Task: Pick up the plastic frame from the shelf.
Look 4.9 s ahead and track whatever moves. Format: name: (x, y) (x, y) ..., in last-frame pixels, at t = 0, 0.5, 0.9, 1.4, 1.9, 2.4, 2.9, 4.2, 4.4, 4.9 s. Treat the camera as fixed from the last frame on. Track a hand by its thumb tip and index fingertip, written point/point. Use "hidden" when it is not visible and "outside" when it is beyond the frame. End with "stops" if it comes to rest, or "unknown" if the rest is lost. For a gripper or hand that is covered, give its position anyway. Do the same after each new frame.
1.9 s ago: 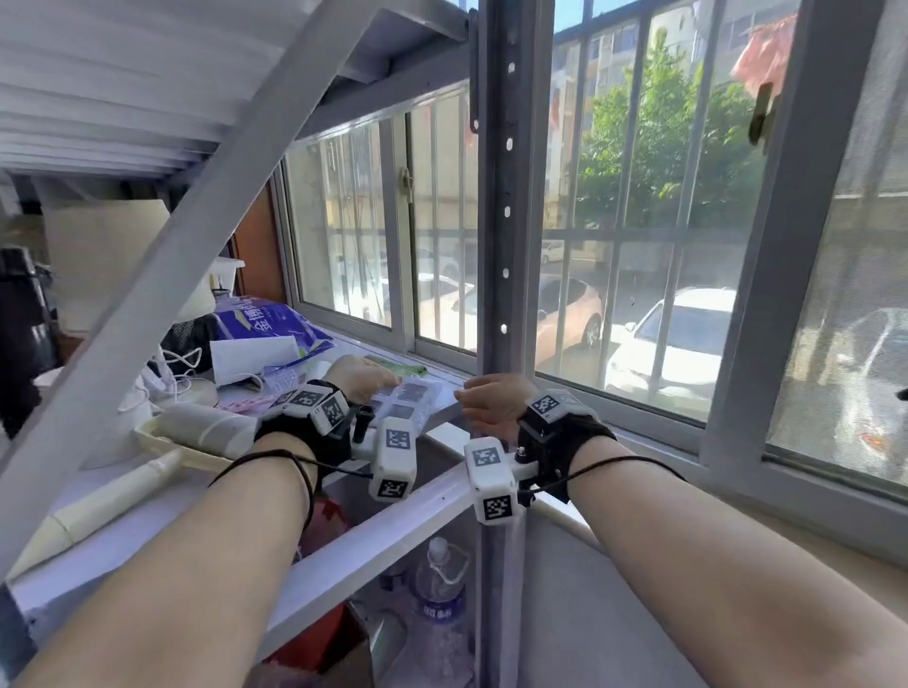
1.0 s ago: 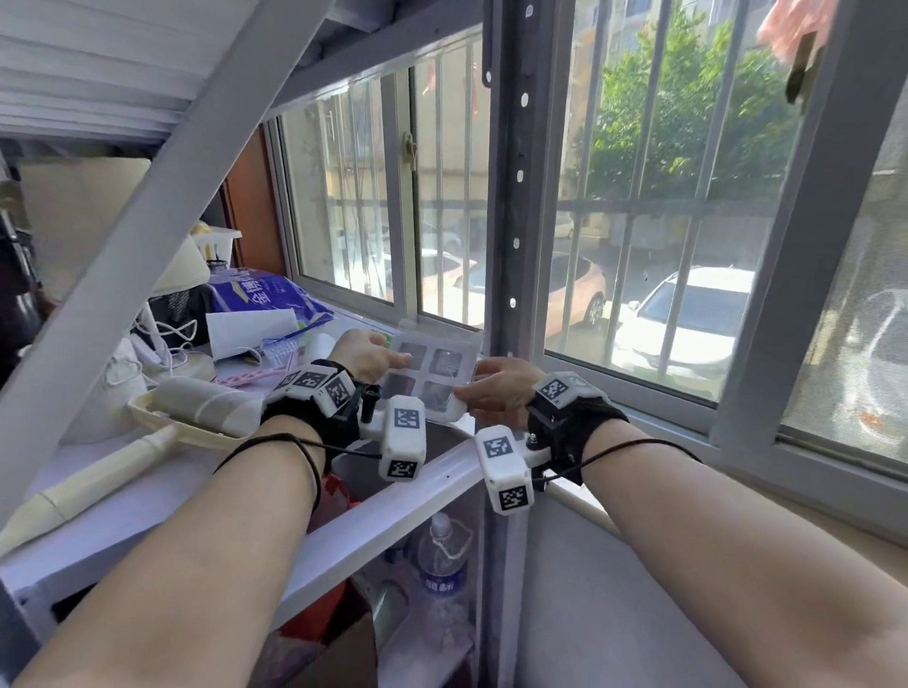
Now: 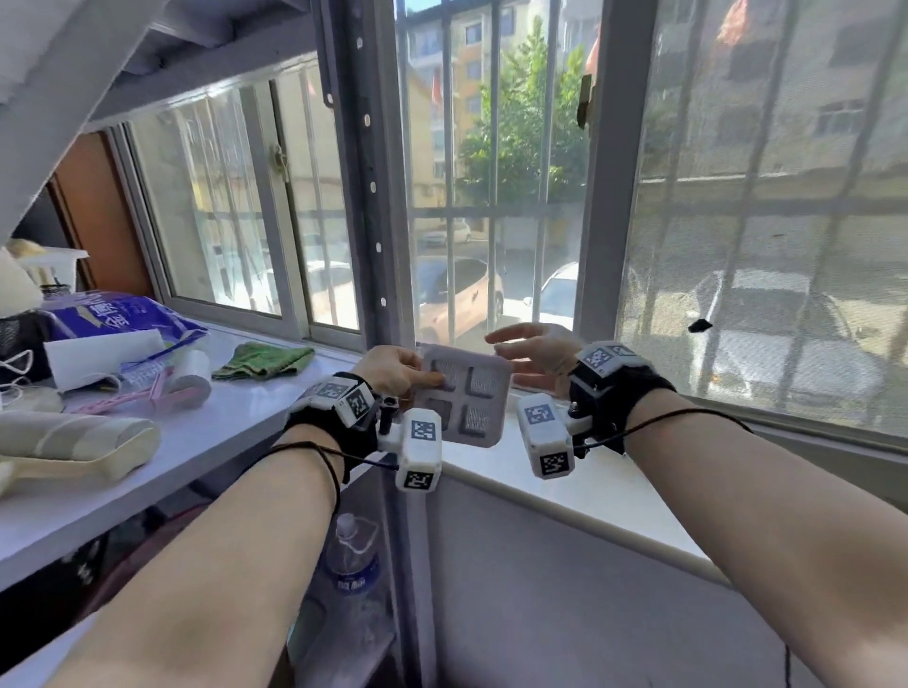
clear bag of plastic frames: (463, 396) (490, 400) (496, 399) (496, 402) (495, 399) (491, 403) (479, 391) (463, 402) (447, 399) (383, 380)
four-pane plastic mesh frame: hidden hidden hidden hidden hidden (509, 366) (496, 338) (493, 314) (495, 307) (464, 299)
left hand: (448, 381)/(436, 383) (472, 384)/(462, 378) (484, 380)/(476, 377) (482, 386)/(477, 381) (483, 379)/(477, 375) (478, 384)/(476, 381) (463, 371)/(458, 370) (444, 393)/(446, 387) (428, 387)/(426, 383) (354, 366)/(355, 358)
right hand: (493, 354)/(486, 343) (504, 350)/(512, 365) (514, 364)/(508, 358) (511, 370)/(506, 360) (505, 364)/(509, 367) (509, 355)/(514, 351) (509, 318)/(511, 318) (502, 296)/(506, 294) (511, 293)/(513, 293) (488, 287)/(486, 288)

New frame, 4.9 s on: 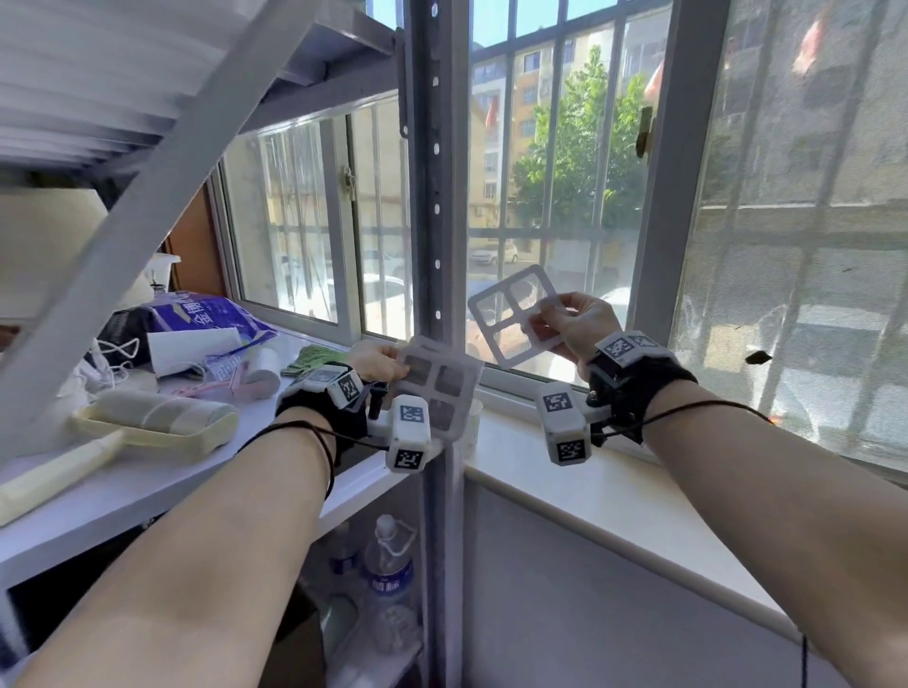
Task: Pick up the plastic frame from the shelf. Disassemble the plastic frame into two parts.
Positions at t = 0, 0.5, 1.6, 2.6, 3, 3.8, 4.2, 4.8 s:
clear bag of plastic frames: (434, 387) (378, 376) (358, 374) stops
four-pane plastic mesh frame: (516, 316) (466, 325) (451, 350) (641, 378) (779, 421) (837, 471) (774, 449) (765, 413)
left hand: (409, 373)/(410, 366) (327, 374)/(356, 351) (333, 359)/(335, 335) (597, 378)/(589, 379) (725, 409)/(709, 413) (817, 435)/(814, 444) (759, 418)/(748, 408) (754, 390)/(759, 395)
right hand: (541, 306)/(538, 306) (486, 312)/(485, 317) (471, 343)/(468, 340) (671, 362)/(669, 371) (833, 410)/(820, 415) (874, 448)/(882, 442) (800, 418)/(809, 418) (757, 380)/(759, 389)

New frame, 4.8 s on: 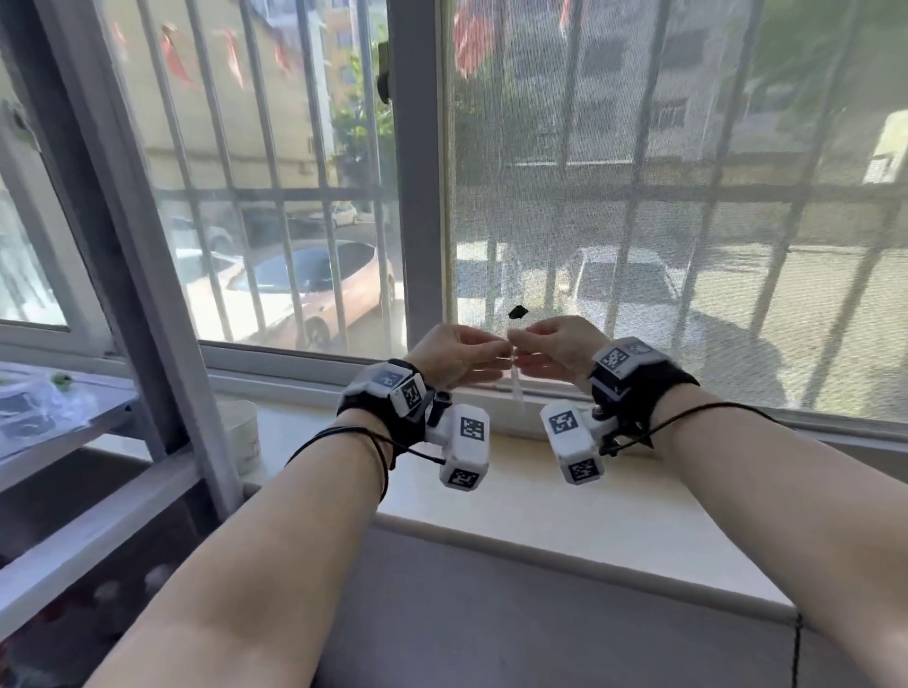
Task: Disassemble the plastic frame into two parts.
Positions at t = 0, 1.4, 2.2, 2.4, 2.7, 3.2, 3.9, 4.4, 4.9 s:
four-pane plastic mesh frame: (515, 369) (528, 366) (525, 374) (527, 373) (528, 373) (522, 379) (519, 386) (522, 388) (533, 396)
left hand: (503, 349)/(509, 352) (517, 363)/(519, 362) (515, 360)/(515, 362) (514, 358)/(516, 359) (518, 359)/(520, 359) (518, 359)/(517, 364) (511, 369)/(509, 374) (505, 369)/(503, 373) (531, 374)/(511, 377)
right hand: (506, 339)/(512, 345) (515, 358)/(522, 355) (517, 363)/(519, 359) (519, 361)/(521, 356) (523, 361)/(525, 357) (519, 366)/(521, 362) (512, 369)/(512, 369) (511, 366)/(513, 368) (512, 361)/(512, 368)

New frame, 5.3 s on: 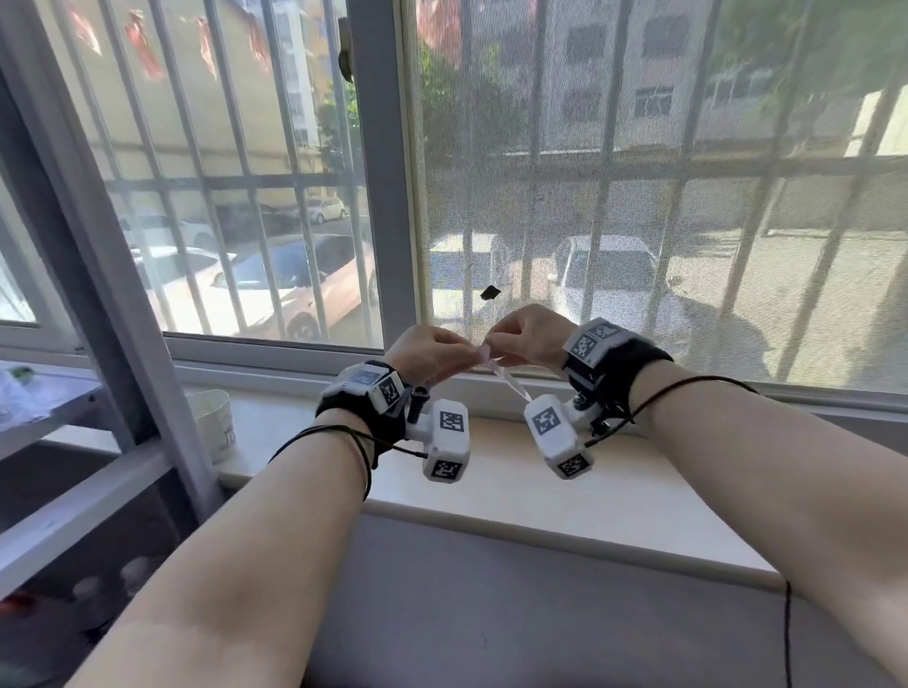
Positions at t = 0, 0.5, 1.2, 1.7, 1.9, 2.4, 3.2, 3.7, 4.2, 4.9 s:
four-pane plastic mesh frame: (504, 373) (486, 350) (482, 323) (479, 337) (478, 340) (494, 338) (486, 332) stops
left hand: (488, 357)/(477, 360) (465, 350)/(472, 357) (464, 348)/(475, 350) (474, 340)/(476, 337) (471, 342)/(475, 338) (490, 322)/(487, 342) (473, 354)/(474, 359) (481, 353)/(477, 349) (484, 336)/(483, 337) (478, 341)/(478, 344)
right hand: (486, 340)/(485, 349) (503, 333)/(498, 342) (506, 327)/(503, 339) (484, 343)/(495, 354) (493, 352)/(498, 356) (494, 345)/(498, 353) (506, 337)/(512, 353) (513, 328)/(518, 337) (495, 360)/(501, 343) (529, 341)/(530, 343)

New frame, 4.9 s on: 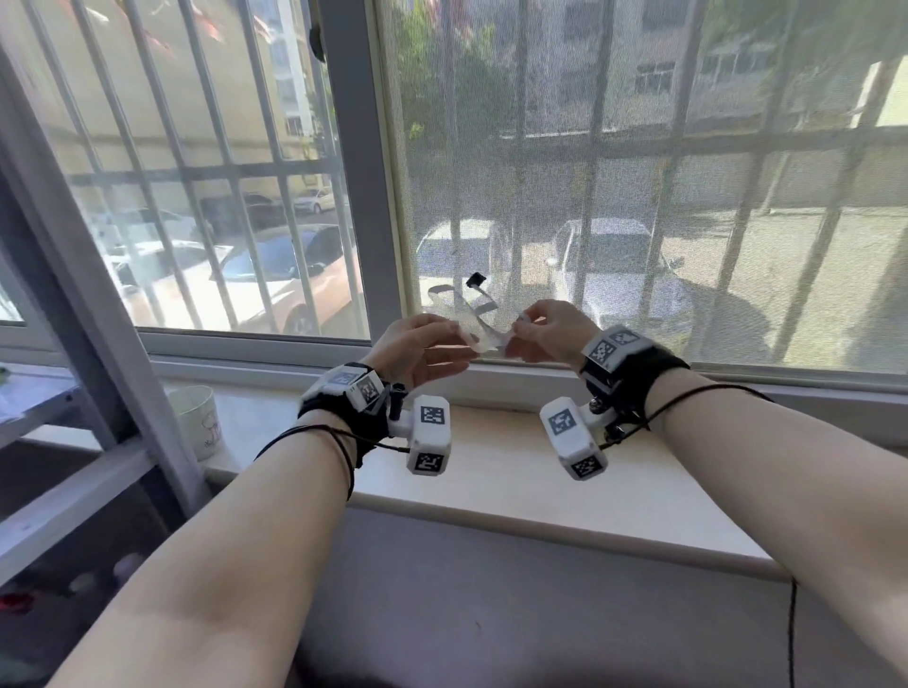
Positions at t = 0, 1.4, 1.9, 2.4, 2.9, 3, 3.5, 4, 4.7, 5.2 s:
four-pane plastic mesh frame: (464, 316) (474, 311) (475, 299) (475, 309) (474, 336) (474, 340) (476, 356) (478, 375) (479, 356) (471, 330)
white four-pane backing frame: (488, 309) (507, 308) (505, 292) (506, 298) (513, 313) (515, 316) (534, 329) (546, 340) (522, 363) (521, 334)
left hand: (460, 330)/(460, 333) (462, 302)/(488, 328) (488, 339)/(487, 340) (467, 342)/(462, 339) (443, 356)/(446, 357) (441, 361)/(443, 363) (436, 369)/(441, 367) (443, 383)/(446, 384) (453, 354)/(464, 358) (451, 339)/(457, 344)
right hand: (514, 328)/(515, 330) (486, 331)/(503, 340) (485, 325)/(490, 338) (498, 336)/(502, 340) (531, 328)/(535, 328) (538, 327)/(541, 324) (566, 324)/(569, 322) (578, 320)/(581, 316) (525, 352)/(535, 327) (512, 364)/(520, 372)

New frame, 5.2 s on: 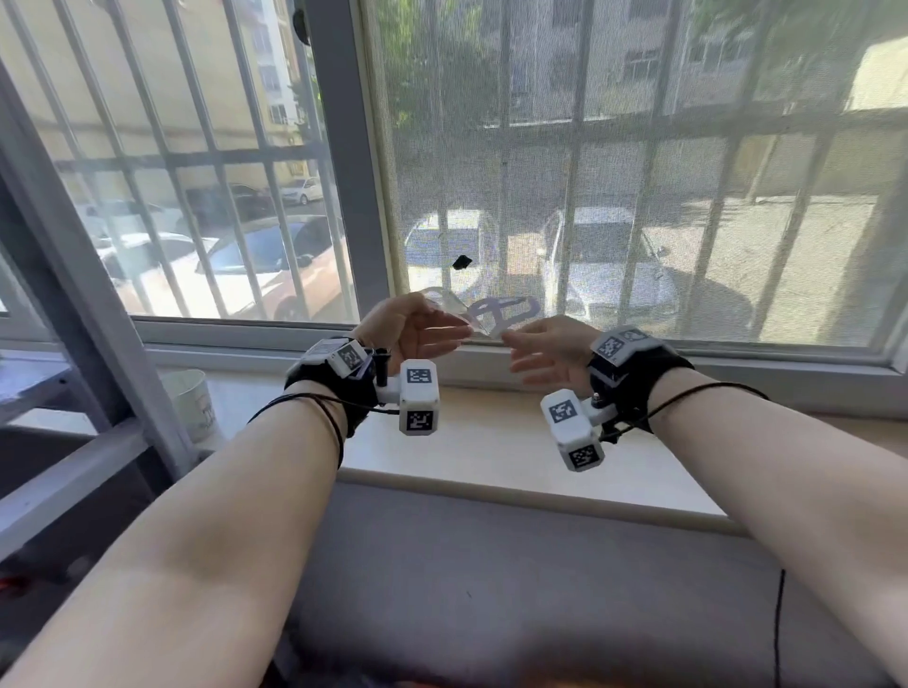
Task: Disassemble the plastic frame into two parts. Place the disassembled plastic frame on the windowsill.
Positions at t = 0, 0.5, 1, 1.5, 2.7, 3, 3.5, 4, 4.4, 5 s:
four-pane plastic mesh frame: (457, 308) (463, 307) (499, 317) (491, 323) (473, 327) (464, 337) (475, 346) (519, 366) (522, 355) (505, 343)
white four-pane backing frame: (505, 311) (517, 315) (526, 326) (523, 314) (548, 316) (556, 329) (577, 405) (604, 442) stops
left hand: (438, 318)/(444, 320) (435, 285)/(444, 313) (440, 281)/(467, 314) (487, 344)/(493, 342) (439, 347)/(440, 348) (429, 354)/(430, 352) (448, 360)/(449, 362) (491, 378)/(491, 376) (496, 364)/(498, 352) (468, 351)/(487, 344)
right hand: (498, 340)/(506, 350) (503, 337)/(507, 338) (508, 342)/(509, 345) (495, 346)/(493, 337) (555, 346)/(555, 335) (576, 350)/(576, 345) (588, 402)/(579, 398) (633, 425)/(632, 417) (587, 384)/(581, 358) (545, 360)/(541, 331)

